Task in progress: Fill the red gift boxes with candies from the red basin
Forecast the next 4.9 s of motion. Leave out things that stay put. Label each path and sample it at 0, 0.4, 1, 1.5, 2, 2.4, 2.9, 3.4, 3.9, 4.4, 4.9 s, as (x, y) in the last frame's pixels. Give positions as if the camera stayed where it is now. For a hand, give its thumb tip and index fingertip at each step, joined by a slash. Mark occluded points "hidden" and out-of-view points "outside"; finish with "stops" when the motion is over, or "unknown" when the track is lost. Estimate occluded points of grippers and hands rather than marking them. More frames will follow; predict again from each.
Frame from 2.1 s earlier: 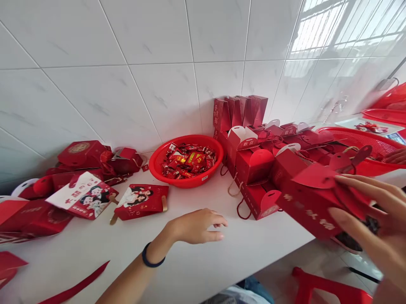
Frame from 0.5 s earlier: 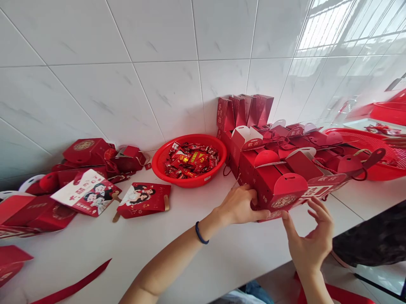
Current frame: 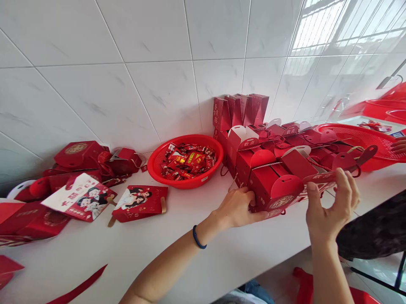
left hand: (270, 217)/(260, 205) (270, 216)/(258, 208) (273, 217)/(254, 210) (266, 214)/(257, 204) (268, 216)/(257, 207) (269, 215)/(257, 203) (273, 220)/(255, 207) (271, 213)/(257, 208) (237, 214)/(233, 216) unknown
right hand: (305, 185)/(331, 168) (306, 177)/(336, 174) (329, 180)/(350, 165) unknown

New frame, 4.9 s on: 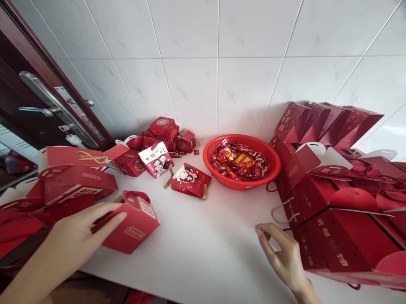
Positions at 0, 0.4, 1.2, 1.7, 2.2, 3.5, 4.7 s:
small red gift box with ribbon: (129, 225) (207, 221) (212, 216) (215, 216) (223, 218) stops
left hand: (126, 211)/(129, 207) (212, 218)/(221, 221) (204, 188)/(211, 186) (200, 203)/(215, 192) (206, 199)/(222, 185) (214, 189)/(221, 193) (215, 199)/(210, 208)
right hand: (260, 231)/(257, 234) (249, 234)/(251, 214) (225, 228)/(221, 208) (229, 217)/(226, 208) (237, 230)/(238, 194) (236, 225)/(234, 199) (244, 212)/(238, 200)

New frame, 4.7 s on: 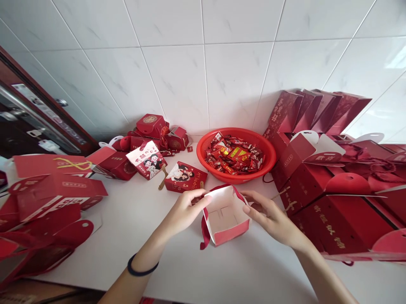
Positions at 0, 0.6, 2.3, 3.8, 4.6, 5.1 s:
small red gift box with ribbon: (225, 216) (228, 208) (225, 208) stops
handful of red wrapped candies: hidden hidden (248, 152) (252, 146) stops
left hand: (213, 197)/(208, 207) (216, 183)/(215, 188) (240, 160)/(236, 155) (225, 162)/(231, 158) (232, 141)/(233, 142) (238, 146)/(241, 146)
right hand: (243, 207)/(236, 195) (248, 194)/(242, 201) (246, 143)/(246, 146) (248, 148)/(247, 145) (248, 143)/(250, 143) (245, 146)/(247, 141)

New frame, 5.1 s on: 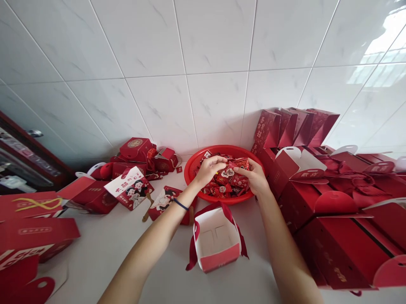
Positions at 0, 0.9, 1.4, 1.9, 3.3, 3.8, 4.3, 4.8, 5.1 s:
left hand: (226, 167)/(230, 166) (226, 163)/(228, 164) (216, 162)/(219, 164) (213, 187)/(205, 182) (219, 177)/(223, 177) (214, 172)/(216, 176) (203, 160)/(207, 157) (215, 194)/(220, 186) (215, 194)/(213, 189)
right hand: (233, 168)/(235, 161) (231, 168)/(233, 162) (235, 166)/(236, 158) (241, 163)/(241, 156) stops

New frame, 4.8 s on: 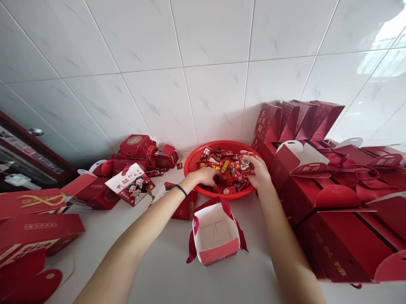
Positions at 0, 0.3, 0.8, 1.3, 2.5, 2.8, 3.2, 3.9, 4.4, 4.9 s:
left hand: (215, 189)/(220, 181) (215, 190)/(213, 184) (217, 166)/(219, 167) (224, 179)/(228, 181) unknown

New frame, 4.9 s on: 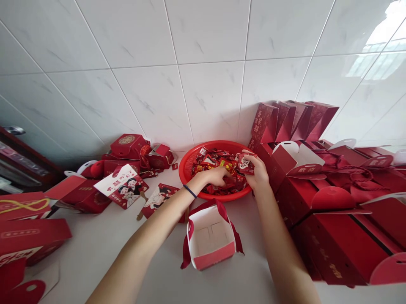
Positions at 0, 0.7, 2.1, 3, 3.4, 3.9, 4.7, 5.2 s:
small red gift box with ribbon: (211, 238) (211, 238) (211, 238) (215, 242) (211, 228) stops
handful of red wrapped candies: (245, 164) (245, 160) (220, 218) (206, 225) (206, 225) (206, 225) (206, 225) hidden
left hand: (224, 186)/(233, 186) (227, 187)/(228, 186) (191, 187)/(198, 189) (198, 214)/(204, 220) (195, 201)/(204, 206) (193, 208)/(203, 206) (195, 232)/(201, 217) (195, 222)/(202, 210)
right hand: (244, 156)/(244, 151) (242, 155)/(242, 143) (204, 222)/(201, 218) (217, 177)/(221, 180) (201, 195)/(211, 197) (211, 199)/(212, 205) (229, 216)/(228, 209) (217, 231)/(217, 212)

